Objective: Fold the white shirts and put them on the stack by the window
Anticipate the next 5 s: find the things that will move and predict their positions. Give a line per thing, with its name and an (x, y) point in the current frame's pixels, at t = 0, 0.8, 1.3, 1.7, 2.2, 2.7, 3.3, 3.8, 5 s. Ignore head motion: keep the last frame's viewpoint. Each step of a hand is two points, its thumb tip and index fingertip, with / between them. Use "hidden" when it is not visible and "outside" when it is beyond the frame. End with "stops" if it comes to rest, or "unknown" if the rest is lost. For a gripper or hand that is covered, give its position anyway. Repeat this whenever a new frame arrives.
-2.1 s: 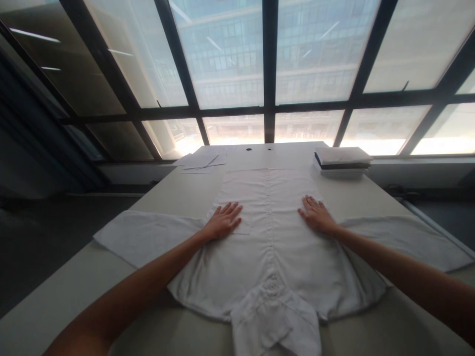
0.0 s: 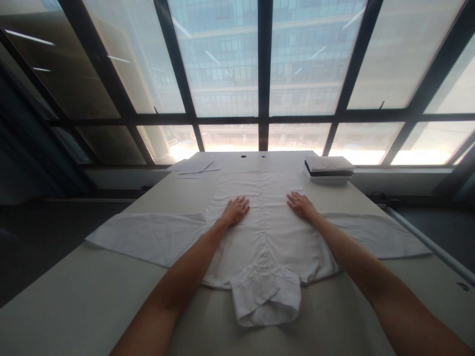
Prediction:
white long-sleeved shirt: (262, 227) (262, 227) (265, 226) (267, 225) (275, 222) (265, 227) (275, 222) (267, 223) (268, 222)
right hand: (288, 202)/(287, 195) (323, 211)/(320, 204) unknown

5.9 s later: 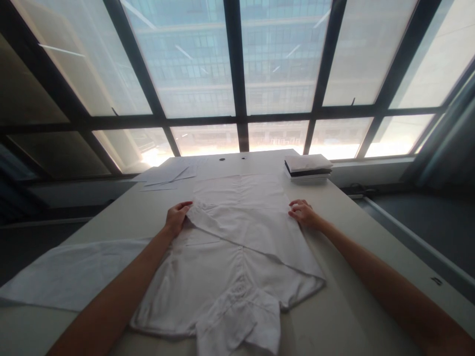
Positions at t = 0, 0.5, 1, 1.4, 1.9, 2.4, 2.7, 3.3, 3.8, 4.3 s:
left hand: (191, 207)/(192, 202) (191, 195)/(192, 190) (207, 200)/(206, 191) (230, 207)/(227, 199) (227, 207)/(228, 200) (231, 208)/(234, 201) (253, 225)/(259, 215) (254, 226)/(259, 216) (252, 223)/(256, 213) (249, 219)/(248, 207)
right hand: (289, 211)/(291, 216) (290, 213)/(294, 217) (290, 215)/(295, 218) (295, 213)/(295, 213) (271, 235)/(275, 219) (309, 222)/(306, 215) (292, 243)/(291, 227) (294, 240)/(293, 225) (291, 245)/(300, 229) (272, 245)/(274, 228)

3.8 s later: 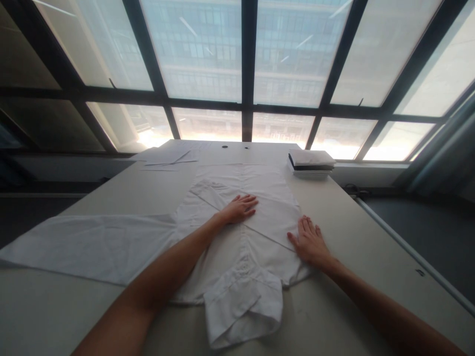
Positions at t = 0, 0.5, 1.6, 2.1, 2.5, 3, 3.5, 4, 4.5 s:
left hand: (255, 211)/(259, 202) (252, 207)/(250, 195) (252, 207)/(251, 196) unknown
right hand: (290, 233)/(299, 220) (273, 232)/(275, 216) (300, 196)/(298, 194) (294, 198)/(289, 198) (291, 198)/(290, 199) (276, 207)/(274, 198) (273, 213)/(274, 203) stops

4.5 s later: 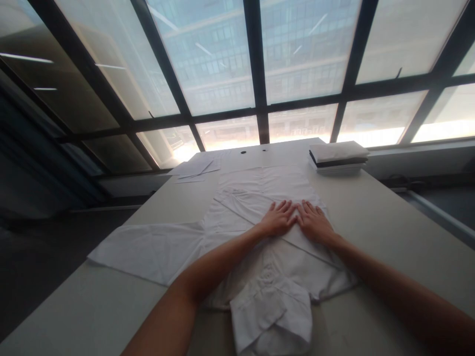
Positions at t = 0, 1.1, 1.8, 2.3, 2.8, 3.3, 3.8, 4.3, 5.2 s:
left hand: (297, 217)/(296, 204) (257, 203)/(257, 194) (256, 203)/(257, 195) unknown
right hand: (298, 216)/(298, 205) (301, 215)/(302, 204) (326, 204)/(328, 196) (286, 230)/(285, 215) (309, 245)/(311, 226) (308, 207)/(316, 198) (313, 244)/(300, 228) (293, 236)/(288, 216) (271, 200)/(272, 189)

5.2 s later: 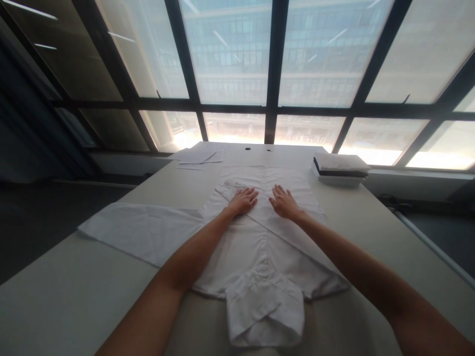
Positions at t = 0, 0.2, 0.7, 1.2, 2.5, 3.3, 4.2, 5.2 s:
left hand: (256, 200)/(258, 192) (255, 199)/(258, 192) (255, 200)/(259, 193) (255, 200)/(257, 192) (253, 211)/(252, 200) (232, 200)/(231, 192) (246, 210)/(247, 201) (245, 210)/(247, 201)
right hand: (272, 199)/(273, 189) (256, 200)/(257, 191) (297, 191)/(302, 185) (271, 201)/(273, 192) (268, 206)/(269, 196) (268, 206)/(269, 196) (270, 207)/(269, 197) (266, 210)/(261, 198)

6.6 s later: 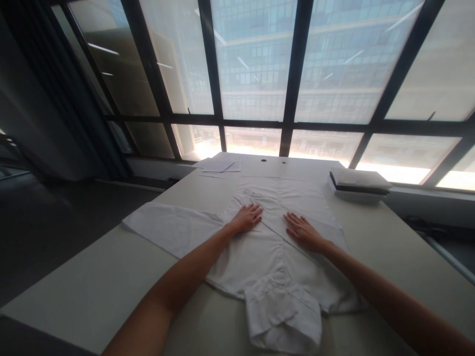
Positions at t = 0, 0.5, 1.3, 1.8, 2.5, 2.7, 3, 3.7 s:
left hand: (261, 218)/(263, 210) (261, 217)/(263, 209) (246, 317)/(271, 292) unknown
right hand: (287, 230)/(284, 217) (311, 245)/(307, 231) (321, 328)/(302, 302) (308, 288)/(311, 297) (310, 282)/(308, 256) (310, 281)/(308, 262) (318, 272)/(311, 265) (270, 268)/(267, 246)

